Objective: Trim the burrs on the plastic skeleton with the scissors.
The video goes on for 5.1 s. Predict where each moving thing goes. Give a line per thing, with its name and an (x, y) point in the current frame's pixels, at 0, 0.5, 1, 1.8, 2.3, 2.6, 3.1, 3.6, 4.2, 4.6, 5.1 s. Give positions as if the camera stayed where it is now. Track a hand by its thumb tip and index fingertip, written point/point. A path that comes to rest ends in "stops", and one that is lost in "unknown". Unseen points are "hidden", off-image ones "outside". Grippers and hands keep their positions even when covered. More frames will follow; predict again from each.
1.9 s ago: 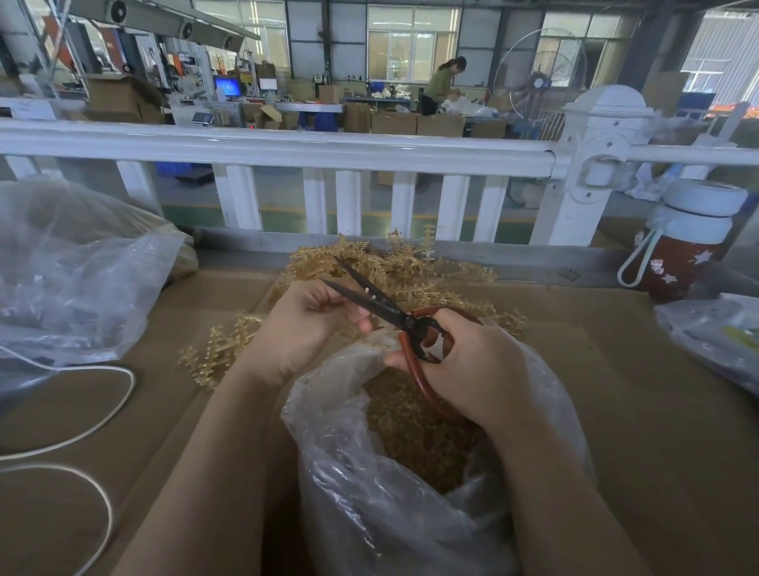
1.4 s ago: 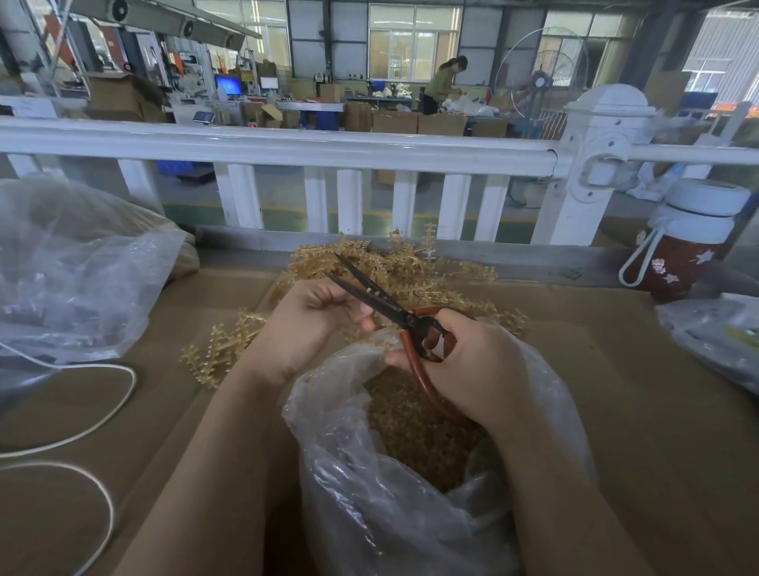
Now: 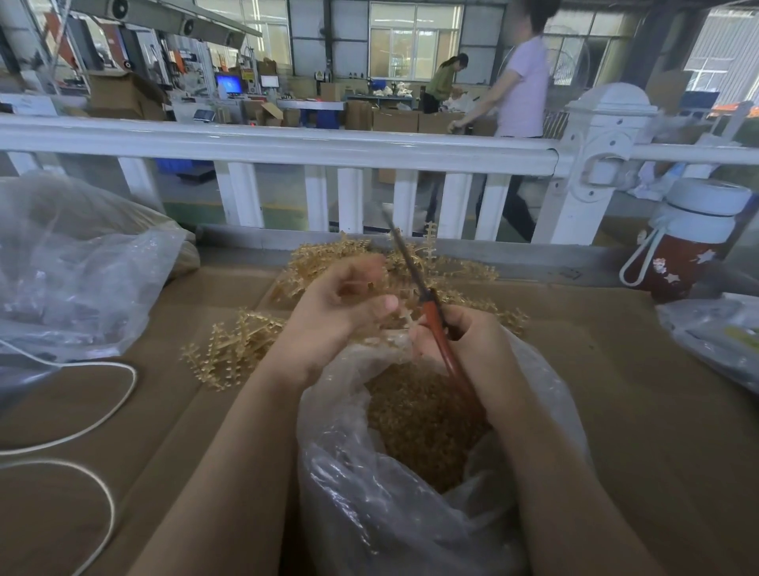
red-handled scissors: (428, 299) (473, 281) (467, 284) (447, 288) (424, 310) (424, 309) (423, 310) (424, 307) (441, 291) (440, 290) (422, 313)
golden branched plastic skeleton: (397, 309) (407, 298) (405, 299) (379, 285) (350, 278) (348, 279) (345, 283) (375, 295) (385, 301) (383, 293) (346, 270)
left hand: (400, 304)/(388, 267) (399, 327)/(401, 308) (398, 326)/(401, 315) (396, 296)/(384, 282) (381, 291)/(371, 271) (381, 291)/(376, 273) (380, 289)/(376, 272) (396, 306)/(394, 299) (412, 321)/(408, 316) (398, 296)/(398, 295) (366, 292)/(363, 280)
right hand: (406, 331)/(410, 337) (437, 305)/(434, 316) (436, 309)/(436, 322) (414, 312)/(431, 313) (394, 342)/(428, 322) (391, 341)/(430, 324) (398, 337)/(433, 334) (408, 324)/(428, 342) (417, 316)/(424, 322) (411, 310)/(429, 321) (388, 341)/(426, 323)

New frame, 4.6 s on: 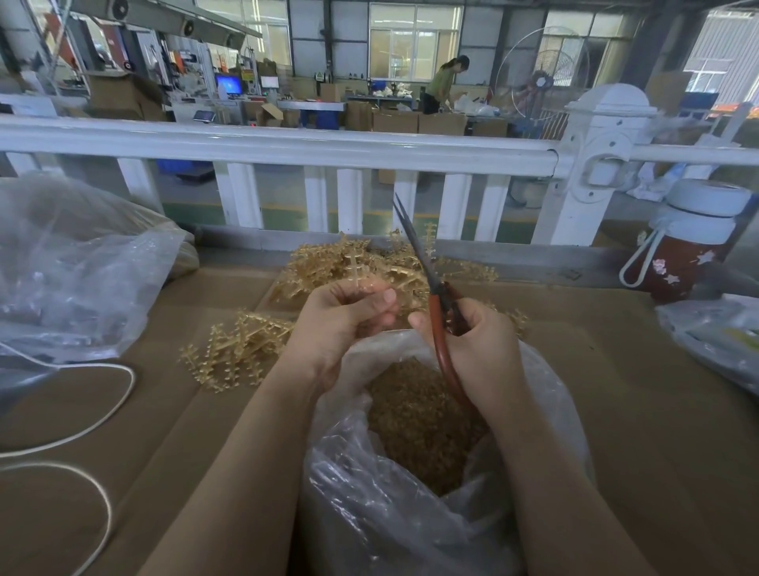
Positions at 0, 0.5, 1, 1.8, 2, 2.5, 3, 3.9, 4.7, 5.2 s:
red-handled scissors: (438, 292) (420, 315) (419, 313) (421, 310) (421, 310) (421, 311) (423, 312) (421, 313) (420, 317) (451, 288)
golden branched plastic skeleton: (381, 295) (344, 272) (344, 272) (345, 278) (344, 277) (343, 277) (343, 276) (357, 283) (365, 279) (393, 300)
left hand: (395, 298)/(395, 297) (364, 294)/(361, 282) (373, 294)/(367, 281) (370, 291)/(366, 281) (367, 291)/(365, 280) (369, 288)/(368, 275) (365, 285)/(366, 281) (378, 298)/(383, 297) (363, 285)/(369, 287) (397, 306)/(384, 298)
right hand: (408, 312)/(427, 323) (386, 343)/(424, 325) (388, 344)/(433, 338) (395, 334)/(437, 335) (395, 335)/(438, 334) (394, 334)/(439, 334) (395, 333)/(440, 340) (397, 337)/(430, 331) (392, 339)/(424, 345) (424, 310)/(430, 335)

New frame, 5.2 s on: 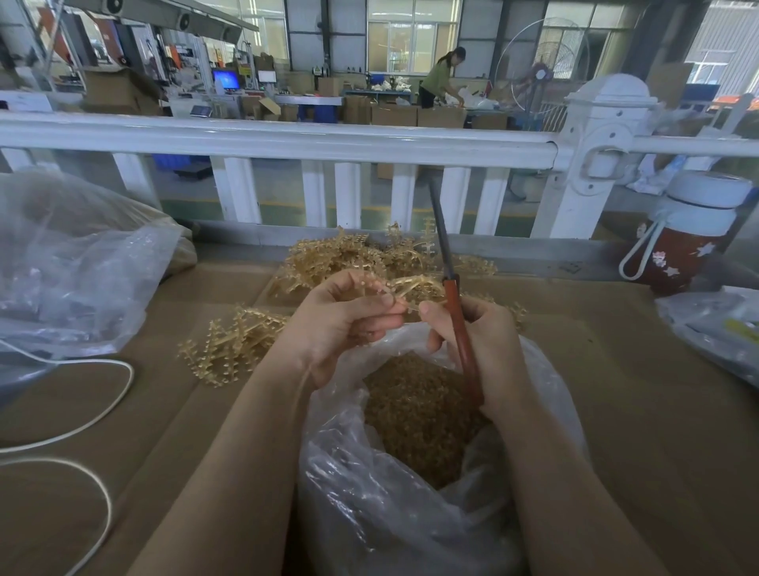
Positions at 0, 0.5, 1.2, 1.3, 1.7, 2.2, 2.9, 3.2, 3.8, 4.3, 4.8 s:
red-handled scissors: (451, 281) (461, 277) (445, 286) (427, 297) (420, 304) (418, 303) (423, 295) (436, 286) (449, 280) (463, 275) (422, 300)
golden branched plastic skeleton: (393, 293) (399, 295) (380, 298) (379, 298) (373, 297) (370, 295) (379, 296) (383, 301) (390, 294) (404, 294) (370, 275)
left hand: (396, 300)/(383, 291) (380, 275)/(386, 279) (362, 273)/(367, 274) (362, 272)/(370, 272) (369, 277)/(381, 279) (369, 275)/(372, 282) (363, 275)/(368, 279) (365, 274)/(369, 280) (378, 257)/(398, 281) (397, 311)/(405, 309) (374, 278)/(379, 268)
right hand: (424, 304)/(429, 328) (429, 297)/(434, 322) (405, 306)/(442, 303) (395, 319)/(439, 317) (390, 326)/(432, 326) (388, 329)/(417, 325) (394, 319)/(419, 330) (406, 310)/(422, 318) (416, 307)/(420, 312) (424, 295)/(432, 307) (385, 328)/(422, 319)

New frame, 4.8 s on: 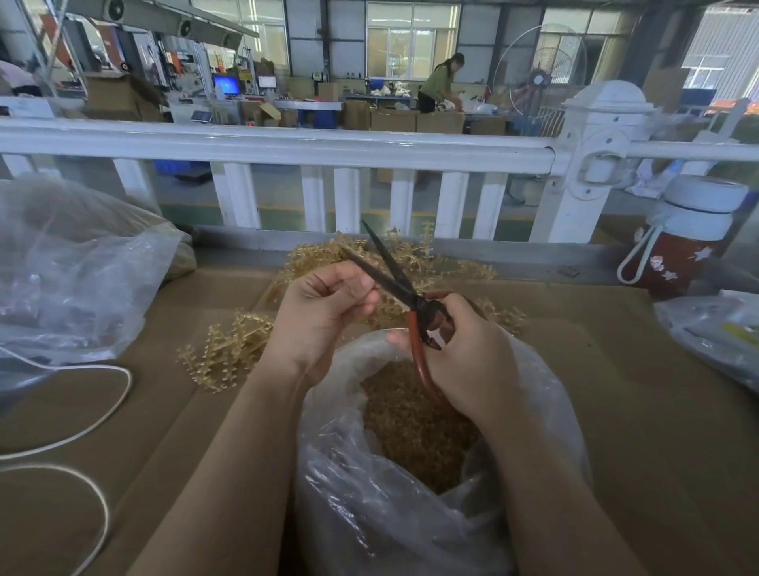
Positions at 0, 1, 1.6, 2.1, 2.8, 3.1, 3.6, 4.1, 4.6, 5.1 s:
red-handled scissors: (420, 305) (417, 308) (418, 308) (435, 290) (419, 307) stops
golden branched plastic skeleton: (369, 280) (360, 269) (359, 268) (402, 299) (371, 279) (362, 274) (356, 266) (359, 270) (358, 266) (358, 264)
left hand: (372, 284)/(377, 274) (372, 282)/(377, 278) (375, 286)/(377, 283) (407, 317)/(407, 309) (372, 283)/(383, 289) (364, 289)/(371, 294) (373, 281)/(378, 285) (369, 290)/(377, 287) (365, 291)/(377, 285) (369, 283)/(375, 286)
right hand: (384, 333)/(420, 324) (388, 336)/(419, 329) (388, 337)/(426, 331) (410, 314)/(419, 326) (385, 333)/(421, 322) (389, 334)/(429, 324) (390, 334)/(428, 333) (389, 334)/(429, 329) (390, 336)/(430, 330) (391, 335)/(430, 337)

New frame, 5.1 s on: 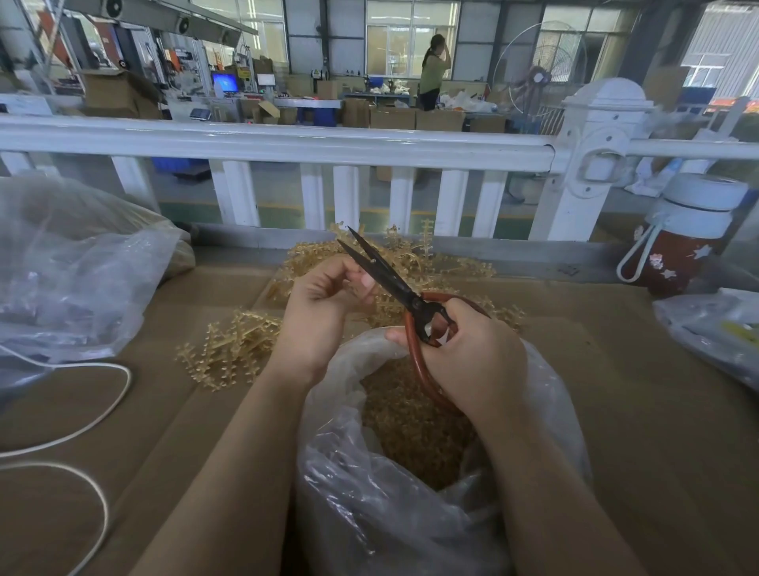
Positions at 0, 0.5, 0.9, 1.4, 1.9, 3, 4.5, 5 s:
red-handled scissors: (416, 306) (415, 306) (422, 301) (426, 290) (426, 298) (419, 305) (415, 309) (416, 311)
golden branched plastic skeleton: (357, 261) (356, 262) (373, 281) (400, 299) (369, 268) (370, 269) (358, 267) (358, 270)
left hand: (369, 280)/(375, 284) (368, 280)/(371, 286) (379, 288)/(384, 295) (404, 300)/(402, 307) (377, 281)/(379, 281) (377, 284)/(382, 284) (357, 277)/(363, 276) (358, 275)/(368, 280)
right hand: (390, 332)/(430, 335) (387, 331)/(432, 337) (394, 322)/(419, 331) (405, 317)/(411, 321) (389, 325)/(423, 318) (387, 333)/(431, 333) stops

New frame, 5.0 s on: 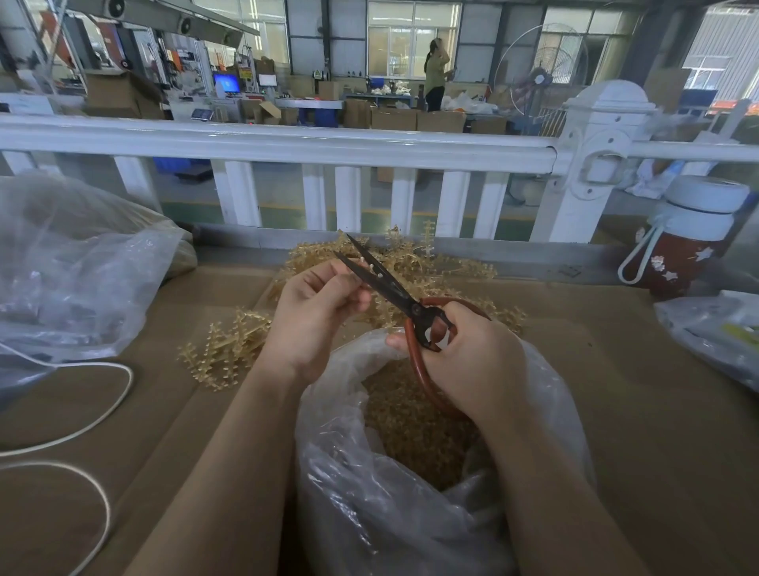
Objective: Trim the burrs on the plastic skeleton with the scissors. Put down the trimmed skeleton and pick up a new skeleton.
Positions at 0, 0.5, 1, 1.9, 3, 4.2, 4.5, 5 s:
red-handled scissors: (417, 312) (418, 310) (419, 310) (418, 309) (436, 301) stops
golden branched plastic skeleton: (361, 271) (364, 277) (369, 280) (368, 285) (262, 322) stops
left hand: (360, 276)/(370, 281) (370, 290)/(376, 293) (373, 291)/(382, 292) (377, 295)/(381, 293) (216, 296)/(232, 293) (390, 339)/(385, 330) (385, 326)/(386, 306) (390, 318)/(382, 322)
right hand: (392, 337)/(428, 339) (391, 337)/(426, 329) (395, 330)/(432, 336) (392, 332)/(428, 331) (406, 321)/(445, 324) stops

